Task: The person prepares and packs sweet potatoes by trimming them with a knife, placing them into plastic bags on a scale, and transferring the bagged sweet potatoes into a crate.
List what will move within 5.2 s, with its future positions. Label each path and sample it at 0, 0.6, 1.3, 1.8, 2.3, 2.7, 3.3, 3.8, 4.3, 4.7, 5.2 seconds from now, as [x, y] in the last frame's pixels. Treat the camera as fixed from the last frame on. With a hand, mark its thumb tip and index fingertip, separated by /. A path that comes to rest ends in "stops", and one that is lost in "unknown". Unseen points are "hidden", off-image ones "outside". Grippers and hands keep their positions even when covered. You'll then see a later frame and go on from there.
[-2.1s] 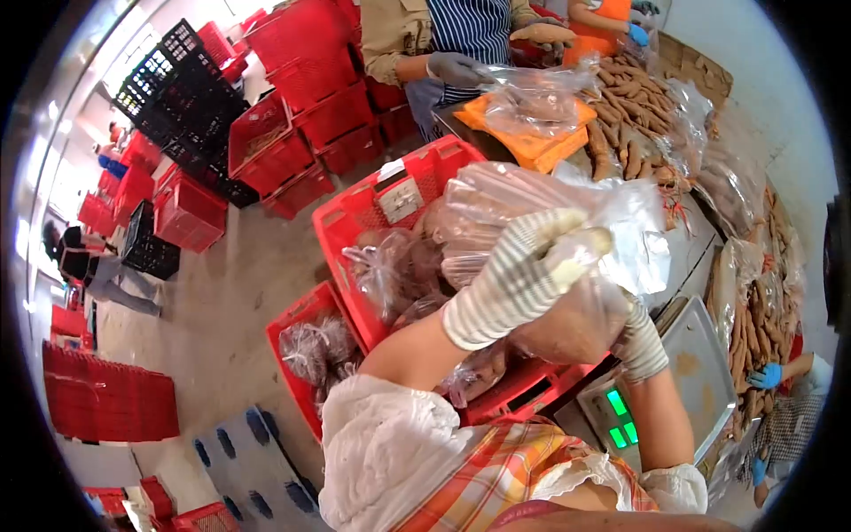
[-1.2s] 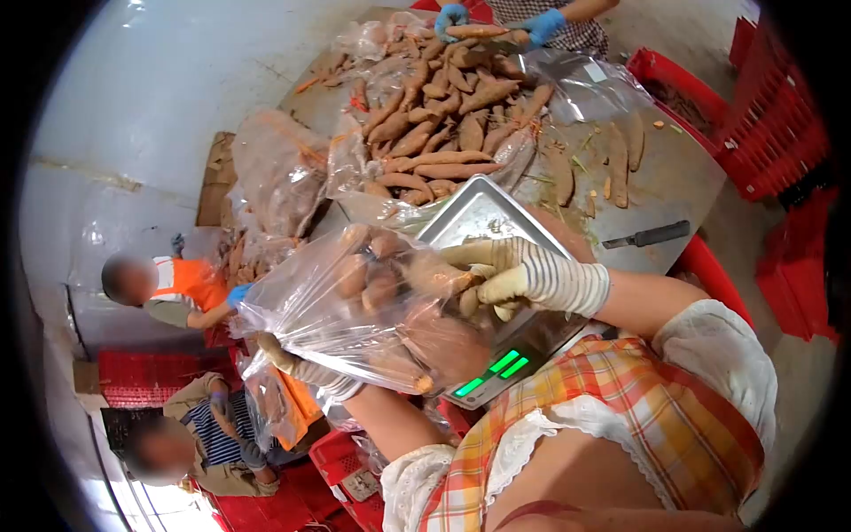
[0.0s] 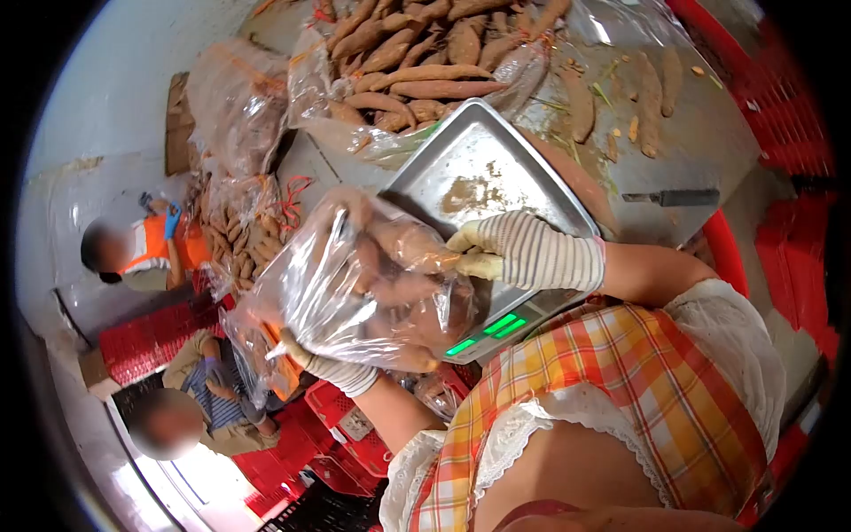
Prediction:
clear bag of sweet potatoes: [379, 283] [359, 309] [346, 315] [345, 322] [371, 283] [370, 279] [399, 281] [407, 288] [405, 277] [418, 256] [398, 283]
left hand: [282, 334]/[296, 293] [336, 352]/[326, 328] [383, 326]/[351, 323] [369, 303]/[368, 287] [408, 279]/[404, 264] [410, 291]/[410, 281] [377, 333]/[372, 324] [383, 306]/[379, 307] [467, 266]/[402, 213] [413, 325]/[390, 288] [391, 377]/[379, 355]
right hand: [459, 273]/[459, 259] [428, 276]/[417, 250] [397, 322]/[393, 307] [373, 273]/[351, 258] [430, 251]/[423, 225] [432, 312]/[425, 290] [516, 183]/[508, 180] [543, 204]/[518, 168] [432, 214]/[429, 190] [451, 115]/[451, 108] [477, 132]/[477, 124]

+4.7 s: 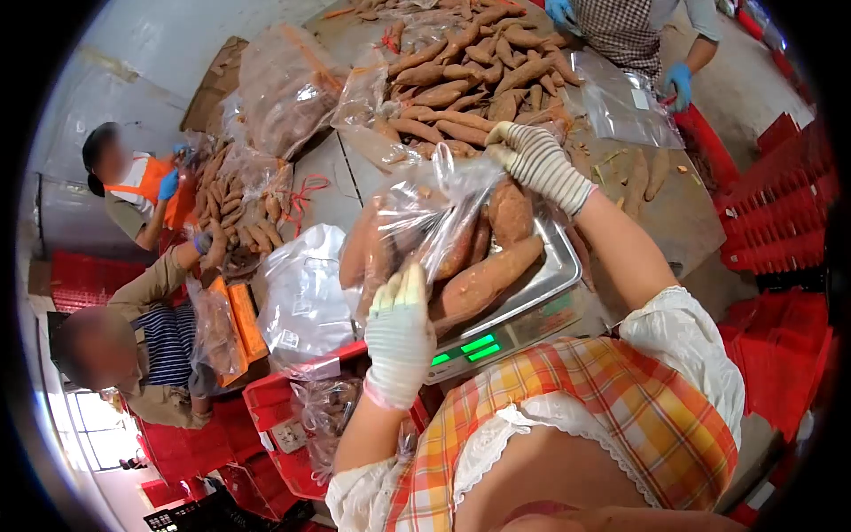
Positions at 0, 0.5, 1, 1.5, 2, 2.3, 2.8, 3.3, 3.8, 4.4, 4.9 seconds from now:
clear bag of sweet potatoes: [445, 242] [420, 262] [434, 258] stops
clear plastic bag with white label: [306, 295] [306, 295] [311, 299] [291, 296] [359, 308] [403, 311] [454, 275] [483, 314] [504, 331] [491, 340] [492, 343]
left hand: [417, 307]/[411, 265] [381, 354]/[374, 331] [317, 338]/[313, 340] [261, 311]/[268, 302] [317, 305]/[295, 295] [315, 371]/[328, 314] [364, 333]/[386, 314] [420, 340]/[410, 306] [494, 379]/[479, 294] [450, 364]/[453, 347] [471, 376]/[453, 328]
right hand: [496, 148]/[496, 145] [509, 168]/[508, 164] [587, 141]/[581, 111] [294, 360]/[290, 305] [332, 214]/[328, 213] [437, 182]/[421, 185] [524, 116]/[505, 118] [567, 381]/[569, 327] [487, 338]/[487, 333] [503, 320]/[497, 340] [489, 362]/[483, 356]

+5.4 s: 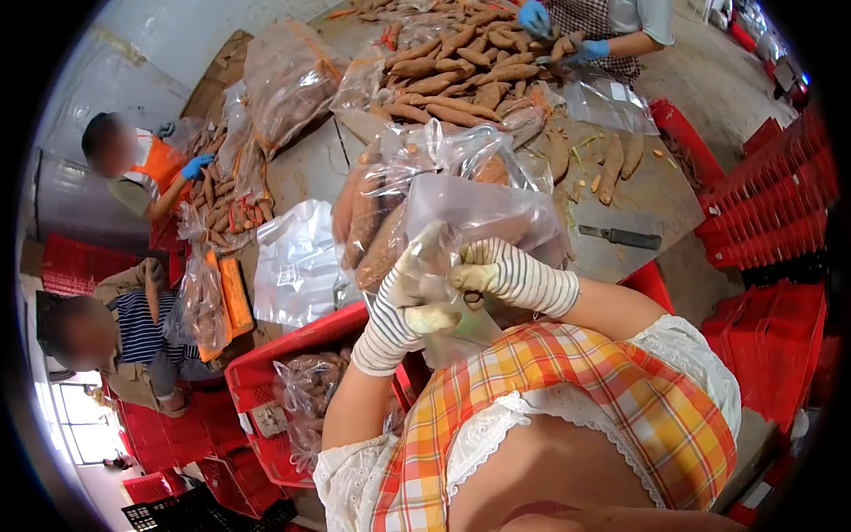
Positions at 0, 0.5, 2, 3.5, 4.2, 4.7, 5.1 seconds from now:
clear plastic bag with white label: [472, 253] [449, 222] [417, 190] [392, 158] [406, 189] [399, 191] [403, 185]
left hand: [456, 320]/[433, 224] [325, 271]/[298, 239] [278, 227]/[283, 213] [330, 208]/[329, 192] [351, 283]/[344, 270] [360, 285]/[344, 272] [349, 269]/[333, 263]
right hand: [450, 280]/[442, 286] [554, 140]/[532, 143] [562, 167]/[536, 146] [458, 129]/[454, 130] [498, 185]/[496, 172] [486, 197]/[490, 177] [492, 195]/[495, 173]

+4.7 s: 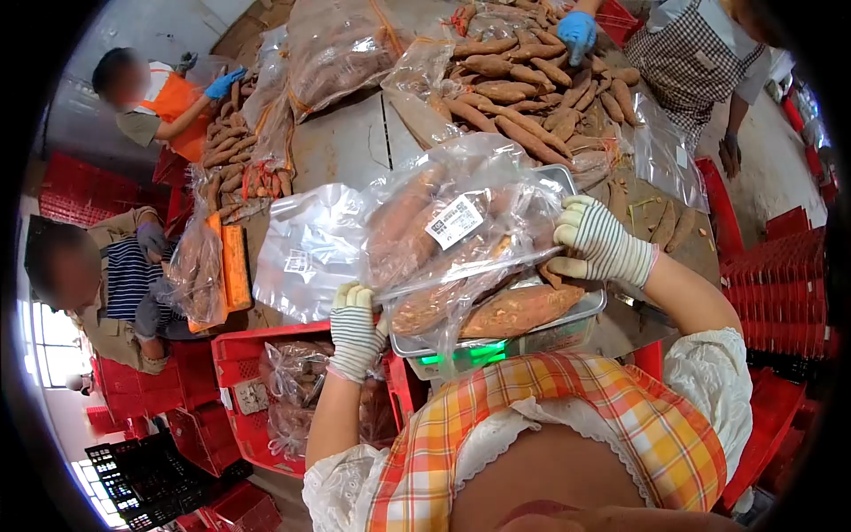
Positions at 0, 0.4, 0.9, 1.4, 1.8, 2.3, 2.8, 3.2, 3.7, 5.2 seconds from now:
clear bag of sweet potatoes: [468, 259] [468, 259] [468, 259] [468, 259] [468, 259] [468, 259] [468, 259] [468, 259] [493, 254] [491, 249]
clear plastic bag with white label: [459, 223] [462, 214] [475, 213] [474, 208] [492, 198] [487, 211] [491, 253] [501, 251] [504, 246] [501, 242]
left hand: [386, 309]/[372, 292] [376, 285]/[359, 275] [392, 254]/[388, 237] [401, 222]/[406, 203] [425, 218]/[410, 174] [433, 257]/[420, 208] [435, 358]/[420, 345] [483, 352]/[455, 335] [483, 348]/[457, 331] [499, 326]/[483, 294]
right hand: [556, 265]/[567, 244] [559, 260]/[571, 239] [570, 252]/[586, 236] [572, 249]/[589, 238] [572, 248]/[586, 236] [572, 248]/[588, 237] [596, 288]/[601, 275] [587, 305]/[584, 250] [609, 220]/[596, 190] [575, 278]/[564, 225]

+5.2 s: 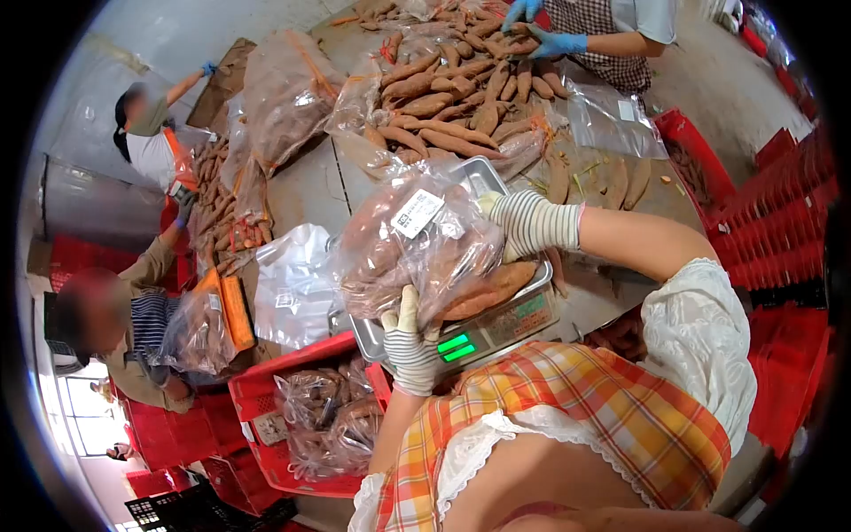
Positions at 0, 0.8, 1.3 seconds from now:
clear plastic bag with white label: [419, 239] [433, 263] [404, 220]
left hand: [437, 315]/[407, 288] [349, 264]/[340, 236] [277, 244]/[278, 220]
right hand: [506, 257]/[483, 210] [463, 176]/[446, 167] [468, 97]/[449, 82]

